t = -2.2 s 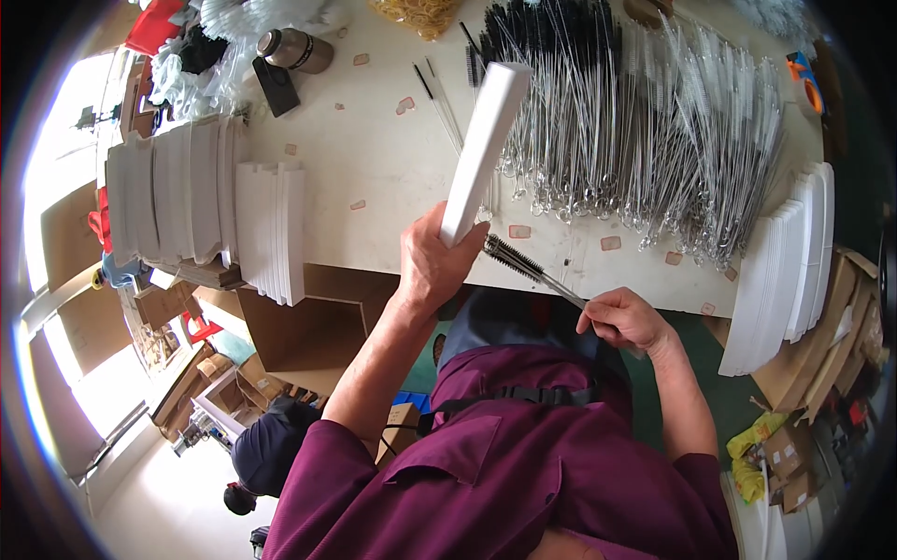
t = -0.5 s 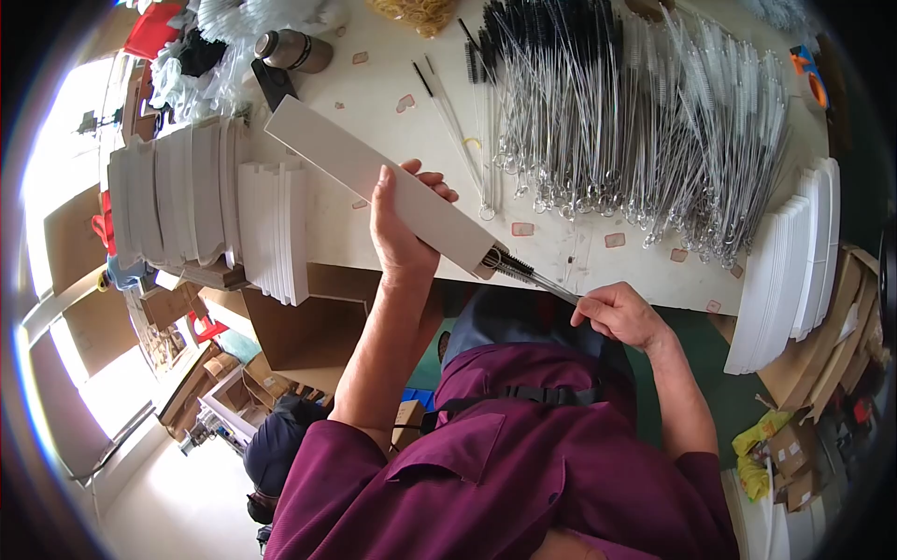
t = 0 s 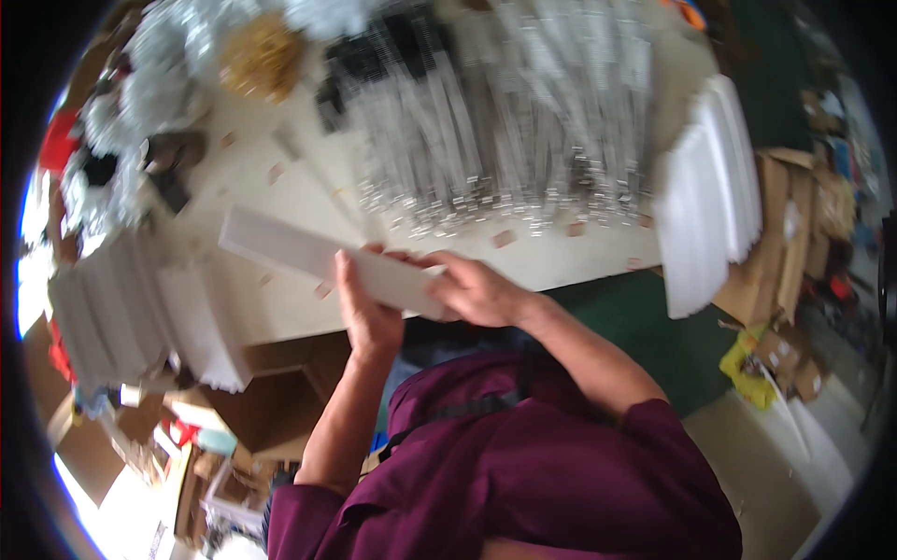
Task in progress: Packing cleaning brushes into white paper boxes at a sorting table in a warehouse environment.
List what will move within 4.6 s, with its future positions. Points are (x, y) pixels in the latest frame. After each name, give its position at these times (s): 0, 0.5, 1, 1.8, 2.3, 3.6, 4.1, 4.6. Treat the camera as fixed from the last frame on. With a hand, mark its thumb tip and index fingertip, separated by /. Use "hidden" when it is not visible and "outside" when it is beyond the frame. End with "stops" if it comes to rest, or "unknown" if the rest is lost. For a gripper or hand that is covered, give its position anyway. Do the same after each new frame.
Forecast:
long white paper box: (334, 263) (379, 321) (398, 302) (411, 313) (410, 320) (436, 321) (447, 315) (457, 314)
bunch of wire cleaning brushes: (478, 290) (492, 275) (508, 259) (485, 254) hidden hidden hidden hidden
left hand: (336, 257)/(377, 245) (436, 327)/(439, 279) (462, 303)/(439, 265) (474, 306)/(449, 262) (471, 314)/(448, 274) (477, 318)/(459, 265) (478, 320)/(467, 272) (478, 321)/(456, 282)
right hand: (430, 282)/(419, 269) (453, 308)/(463, 305) (536, 227)/(545, 236) (489, 258)/(498, 251) (490, 267)/(497, 266) (490, 285)/(477, 274) (488, 288)/(487, 286) (478, 297)/(477, 286)

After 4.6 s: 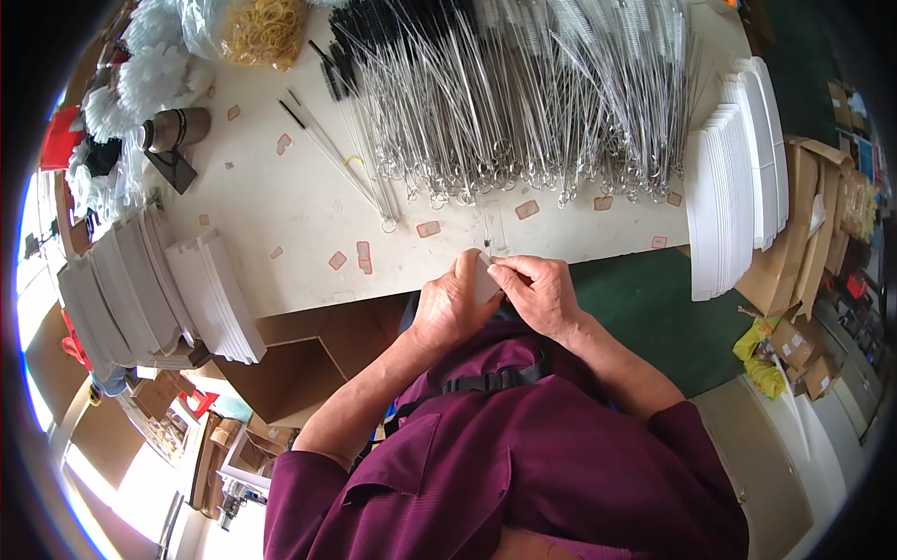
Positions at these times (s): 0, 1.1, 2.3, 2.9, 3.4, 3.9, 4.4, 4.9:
long white paper box: (474, 287) (475, 292) (264, 270) hidden hidden hidden hidden hidden
long white paper box: hidden hidden hidden hidden (694, 202) (696, 203) (692, 164) (476, 241)
left hand: (496, 294)/(474, 253) (497, 294)/(478, 258) (274, 286)/(266, 293) (342, 246)/(329, 250) (373, 246)/(362, 258) (368, 246)/(359, 257) (424, 256)/(418, 237) (504, 272)/(519, 215)
right hand: (496, 270)/(495, 258) (490, 279)/(492, 258) (489, 255)/(486, 255) (523, 254)/(524, 255) (683, 257)/(713, 233) (701, 256)/(727, 236) (695, 247)/(729, 222) (569, 266)/(576, 220)

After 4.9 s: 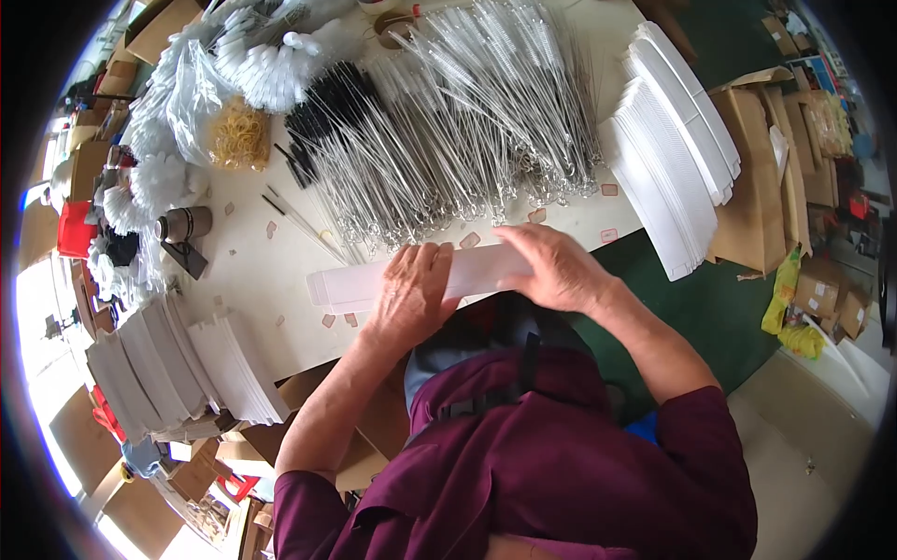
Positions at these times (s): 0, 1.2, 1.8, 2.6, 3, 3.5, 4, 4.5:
long white paper box: (425, 276) (408, 299) (411, 303) (439, 300) (440, 303) (460, 321) stops
left hand: (455, 298)/(451, 245) (451, 303)/(443, 258) (452, 309)/(447, 270) (455, 321)/(442, 283) (441, 320)/(424, 301) (452, 330)/(443, 344) (454, 328)/(458, 345) (456, 324)/(450, 338)
right hand: (510, 278)/(500, 236) (490, 272)/(492, 269) (489, 272)/(494, 274) (471, 308)/(463, 270) (473, 306)/(468, 277) (446, 302)/(467, 311) (449, 304)/(468, 307) (452, 297)/(470, 301)

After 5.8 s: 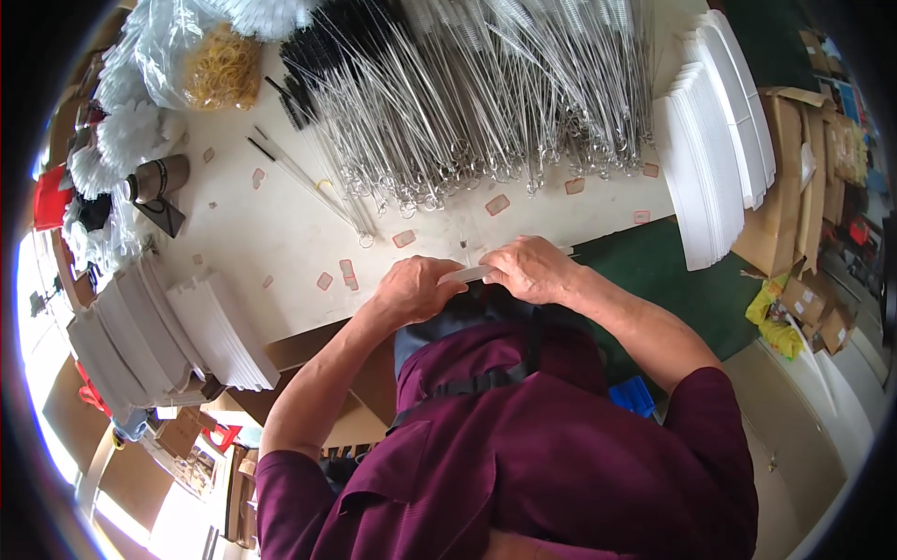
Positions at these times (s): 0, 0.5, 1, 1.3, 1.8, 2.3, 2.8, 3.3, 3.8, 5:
long white paper box: (469, 274) (470, 270) (476, 286) (480, 292) (419, 343) (436, 290) (447, 313) (456, 326) (476, 307) (467, 316)
left hand: (461, 288)/(459, 273) (458, 270)/(449, 270) (432, 306)/(417, 308) (400, 320)/(395, 325) (487, 322)/(480, 294) (475, 292)/(444, 246) (495, 300)/(474, 240) (503, 300)/(491, 260) (504, 300)/(479, 262) (495, 305)/(465, 269)
right hand: (489, 276)/(490, 269) (473, 265)/(489, 264) (500, 237)/(524, 251) (532, 234)/(555, 250) (471, 266)/(503, 271) (507, 260)/(516, 233) (497, 269)/(495, 273) (504, 279)/(504, 266) (500, 278)/(497, 272) (480, 312)/(473, 273)

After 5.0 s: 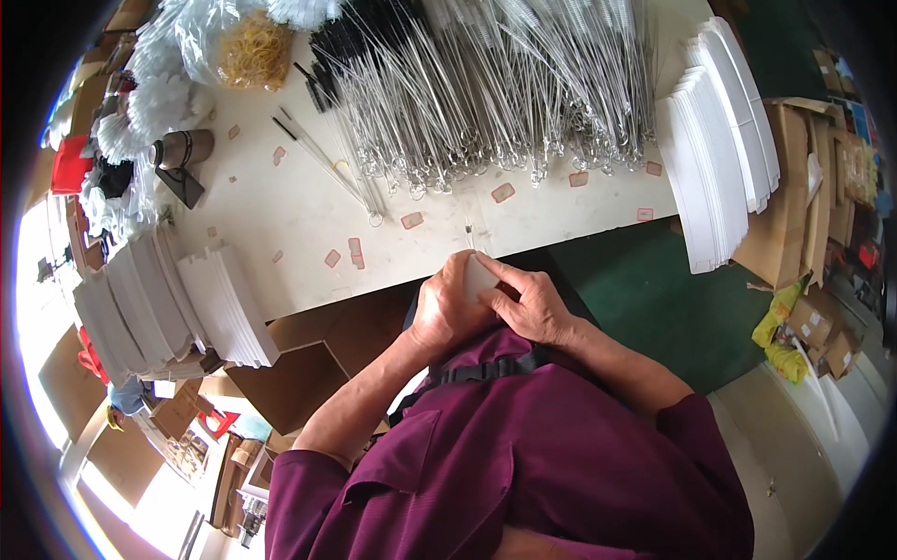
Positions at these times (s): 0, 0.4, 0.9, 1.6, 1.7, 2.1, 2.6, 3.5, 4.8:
long white paper box: (468, 297) (358, 302) (313, 257) stops
bunch of wire cleaning brushes: (334, 167) (334, 167) (333, 165) (336, 180) (366, 195) (411, 141) (527, 136) (659, 120) (675, 127)
left hand: (497, 291)/(469, 253) (437, 276)/(421, 239) (385, 211)/(365, 210) (392, 240)/(396, 237) (408, 256)/(410, 250) (425, 253)/(434, 251) (469, 241)/(478, 250) (535, 228)/(534, 235) (624, 142)/(618, 146)
right hand: (481, 294)/(477, 255) (473, 269)/(468, 260) (484, 258)/(487, 259) (400, 190)/(390, 213) (370, 188)/(363, 208) (419, 137)/(391, 151) (536, 127)/(495, 132) (641, 139)/(642, 142) (628, 153)/(620, 160)

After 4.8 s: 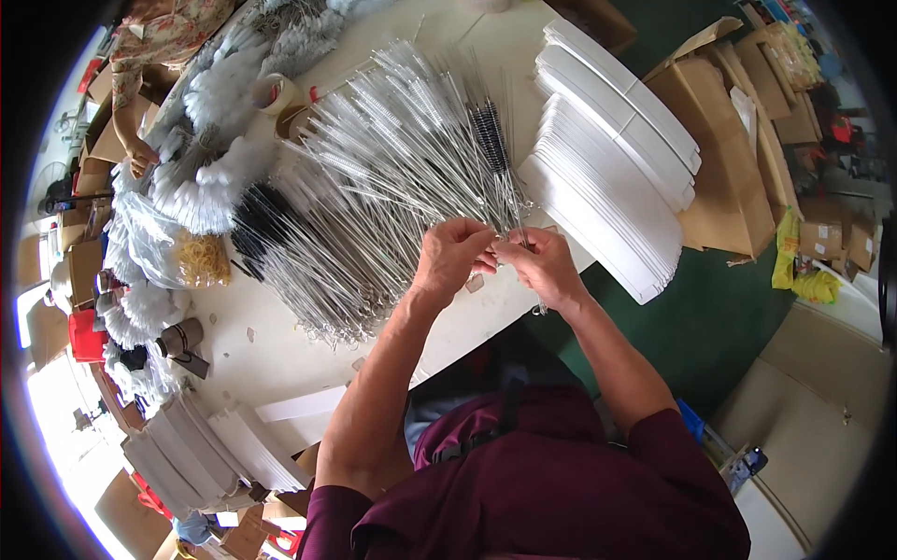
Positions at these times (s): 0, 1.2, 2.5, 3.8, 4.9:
long white paper box: (299, 406) (299, 406) (299, 406) (305, 386) (253, 374)
bunch of wire cleaning brushes: (513, 210) (475, 203) (365, 372) (408, 339) (410, 387)
left hand: (492, 235)/(492, 238) (442, 358)/(443, 357) (291, 379)/(294, 382) (316, 395)/(299, 374) (230, 364)/(244, 338)
right hand: (497, 246)/(498, 252) (468, 206)/(451, 217) (398, 382)/(406, 388) (431, 350)/(440, 357) (426, 387)/(443, 397)

